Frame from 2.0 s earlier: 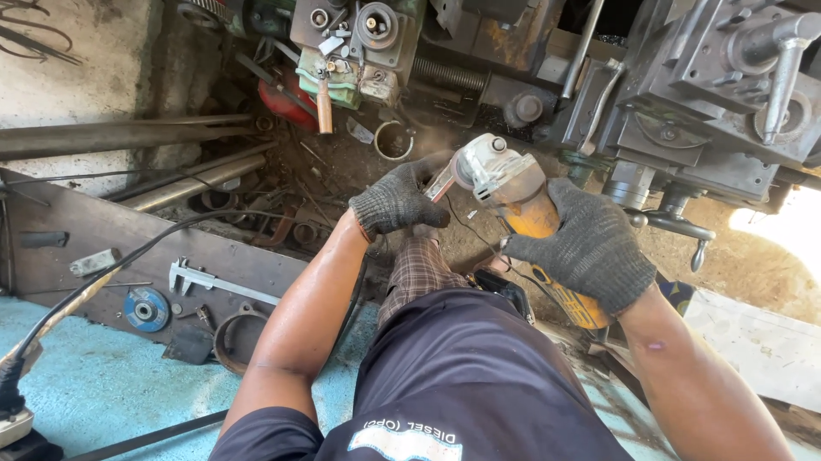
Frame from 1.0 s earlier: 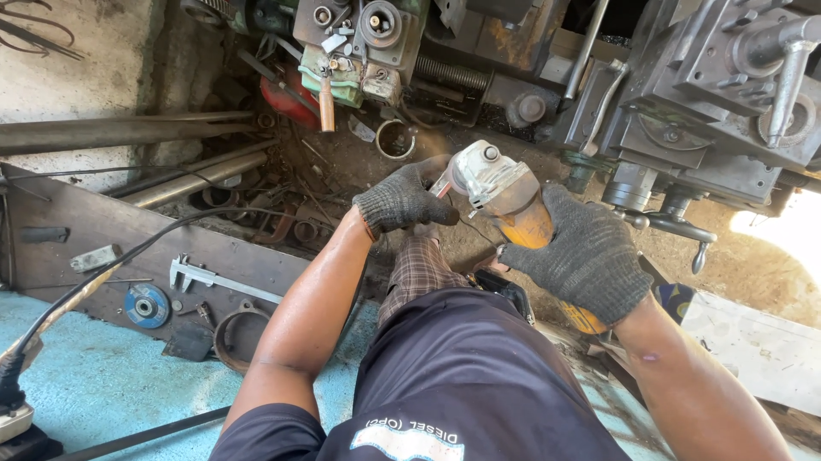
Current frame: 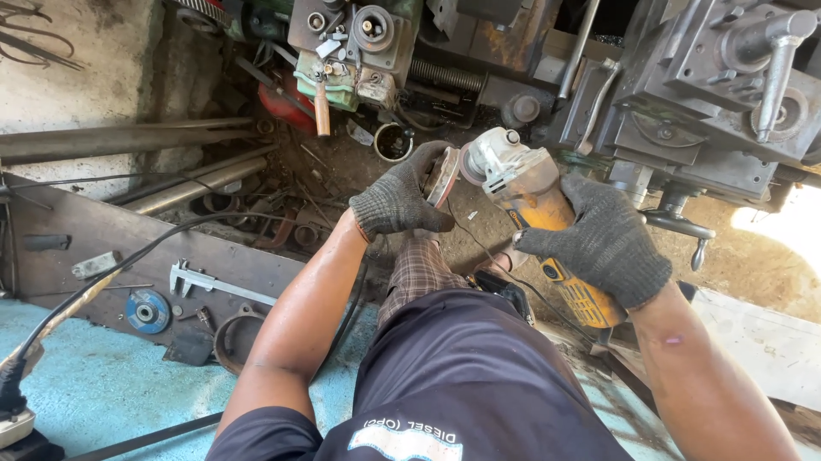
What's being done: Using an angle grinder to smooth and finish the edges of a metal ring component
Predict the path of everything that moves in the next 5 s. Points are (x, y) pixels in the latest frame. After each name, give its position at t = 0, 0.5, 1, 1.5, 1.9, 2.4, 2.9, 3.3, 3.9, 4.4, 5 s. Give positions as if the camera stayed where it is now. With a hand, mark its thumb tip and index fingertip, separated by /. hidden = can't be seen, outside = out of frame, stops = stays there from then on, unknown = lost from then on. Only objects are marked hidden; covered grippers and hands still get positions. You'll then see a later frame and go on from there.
yellow angle grinder: (544, 215) (536, 221) (539, 215) (537, 221) (563, 212) (550, 216) (544, 223) (536, 229) (542, 214) (554, 217) (549, 220)
left hand: (458, 221)/(460, 147) (459, 215)/(460, 158) (462, 217)/(462, 163) (463, 212)/(464, 165) (459, 226)/(463, 156) (463, 226)/(480, 146) (462, 221)/(474, 153) (458, 217)/(468, 154) (460, 222)/(470, 159) (454, 228)/(462, 148) (449, 237)/(472, 162)
right hand: (520, 236)/(543, 207) (511, 248)/(540, 206) (513, 240)/(545, 199) (509, 246)/(536, 206) (534, 227)/(561, 195) (525, 234)/(554, 203) (520, 250)/(548, 212) (509, 256)/(541, 216) (519, 236)/(543, 204) (528, 234)/(559, 210) (526, 240)/(551, 214)

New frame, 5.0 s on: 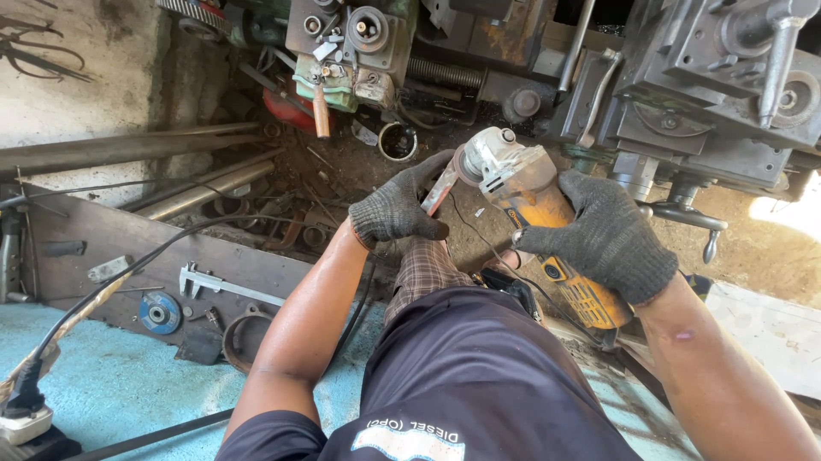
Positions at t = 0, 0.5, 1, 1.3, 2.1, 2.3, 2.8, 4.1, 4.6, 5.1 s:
yellow angle grinder: (543, 214) (532, 223) (525, 233) (527, 230) (556, 202) (565, 202) (551, 213) (545, 216) (556, 215) (546, 228)
left hand: (444, 233)/(466, 158) (449, 221)/(461, 165) (445, 217)/(452, 164) (450, 224)/(461, 171) (457, 239)/(464, 140) (442, 239)/(448, 139) (461, 213)/(460, 143) (468, 208)/(466, 151) (469, 228)/(474, 152) (460, 217)/(462, 154)
right hand: (519, 235)/(546, 208) (500, 253)/(540, 212) (492, 259)/(533, 218) (497, 256)/(535, 210) (526, 221)/(550, 199) (540, 225)/(567, 212) (527, 233)/(552, 205) (519, 243)/(552, 203) (532, 232)/(555, 207) (515, 256)/(551, 212)

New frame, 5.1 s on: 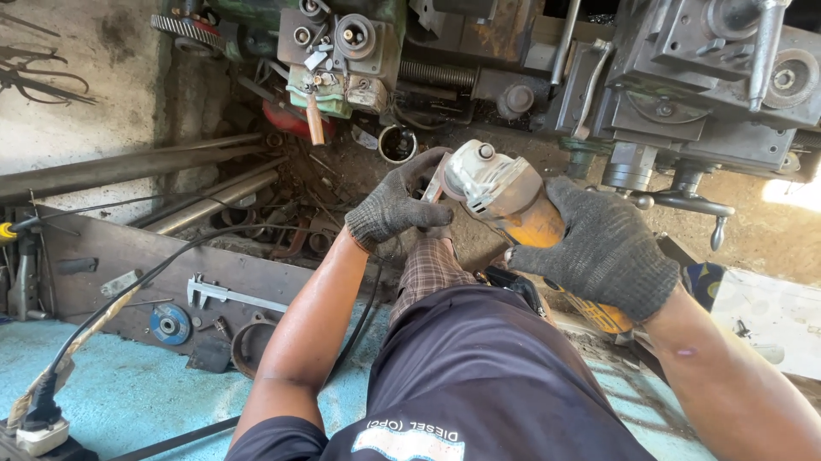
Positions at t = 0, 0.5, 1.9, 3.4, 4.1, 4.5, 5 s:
yellow angle grinder: (535, 224) (553, 210) (539, 212) (560, 207) (542, 221) (539, 218) (537, 224)
left hand: (452, 216)/(452, 154) (447, 214)/(449, 135) (435, 223)/(457, 148) (445, 235)/(448, 144) (442, 225)/(454, 147) (436, 223)/(451, 151) (433, 217)/(444, 148)
right hand: (505, 253)/(541, 208) (524, 238)/(567, 217) (519, 232)/(546, 201) (538, 230)/(554, 210) (521, 240)/(541, 211) (516, 235)/(541, 208) (517, 253)/(539, 211)

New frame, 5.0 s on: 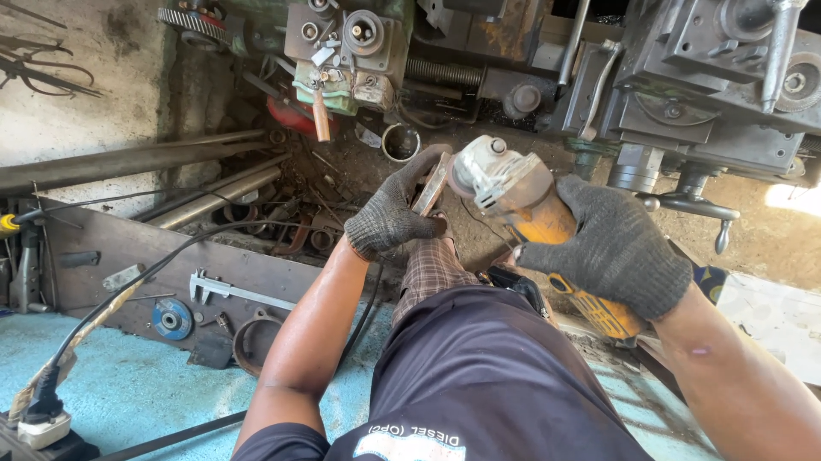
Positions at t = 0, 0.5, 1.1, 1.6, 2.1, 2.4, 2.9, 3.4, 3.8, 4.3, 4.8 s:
yellow angle grinder: (544, 223) (543, 227) (546, 222) (545, 226) (562, 205) (566, 212) (553, 225) (552, 223) (553, 216) (560, 216) (556, 227)
left hand: (439, 215)/(452, 146) (442, 217)/(457, 146) (443, 220)/(456, 149) (442, 217)/(458, 150) (432, 221)/(440, 142) (449, 220)/(458, 151) stops
right hand: (524, 252)/(546, 210) (515, 256)/(542, 213) (525, 254)/(548, 211) (518, 255)/(543, 210) (539, 231)/(569, 211) (540, 238)/(569, 219) (534, 254)/(545, 223) (531, 253)/(548, 220) (531, 243)/(573, 224) (539, 242)/(568, 224) (536, 259)/(542, 223)

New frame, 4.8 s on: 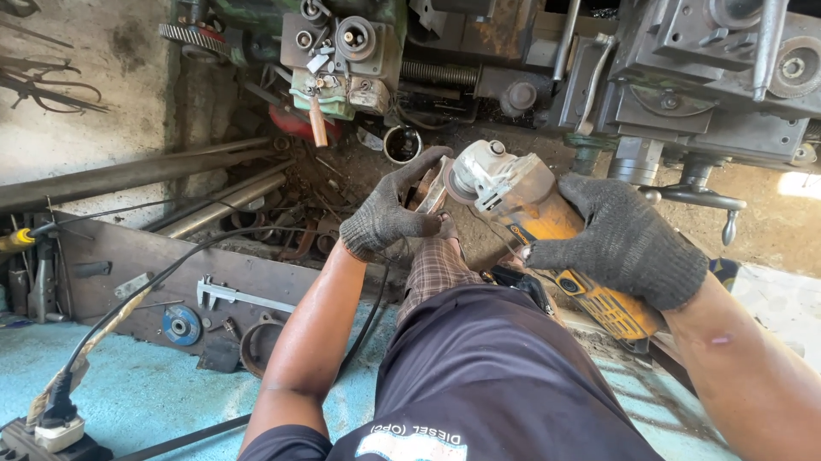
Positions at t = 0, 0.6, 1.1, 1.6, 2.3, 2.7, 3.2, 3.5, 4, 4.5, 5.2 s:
left hand: (442, 225)/(452, 153) (444, 217)/(451, 155) (444, 217)/(450, 157) (449, 228)/(454, 163) (440, 221)/(448, 161) (448, 230)/(454, 151) (453, 234)/(468, 162) (449, 234)/(450, 155) (440, 228)/(444, 148) (442, 239)/(451, 153) (448, 231)/(450, 161)
right hand: (529, 256)/(535, 220) (522, 242)/(556, 226) (517, 263)/(546, 224) (524, 245)/(547, 224) (528, 238)/(556, 211) (536, 248)/(559, 220) (532, 247)/(570, 224) (528, 246)/(567, 223) (529, 258)/(562, 231) (534, 244)/(558, 225) (521, 257)/(555, 229)

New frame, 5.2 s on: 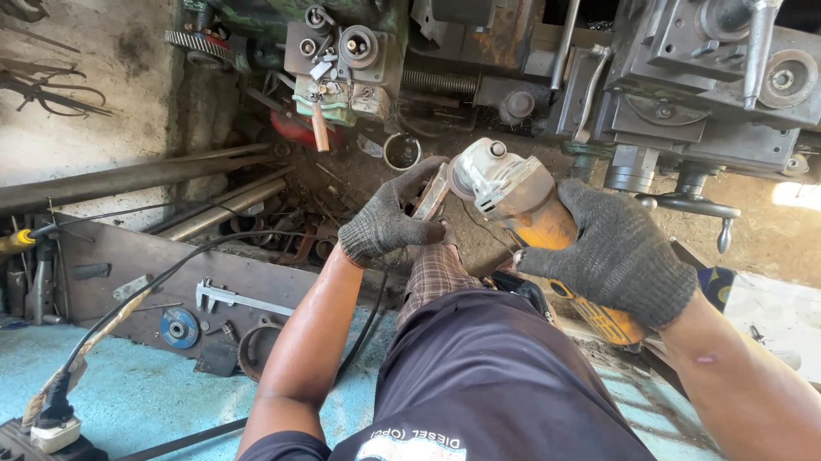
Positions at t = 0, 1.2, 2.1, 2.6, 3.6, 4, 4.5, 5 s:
yellow angle grinder: (544, 225) (535, 229) (533, 233) (536, 233) (550, 216) (535, 229) (531, 235) (529, 236)
left hand: (448, 231)/(451, 162) (446, 226)/(450, 162) (443, 226)/(449, 163) (447, 228)/(449, 166) (438, 244)/(439, 156) (443, 238)/(448, 162) stops
right hand: (520, 256)/(554, 230) (511, 264)/(543, 224) (508, 269)/(547, 229) (512, 265)/(547, 217) (524, 250)/(558, 220) (516, 262)/(551, 235) (509, 268)/(546, 230) (506, 269)/(537, 229)

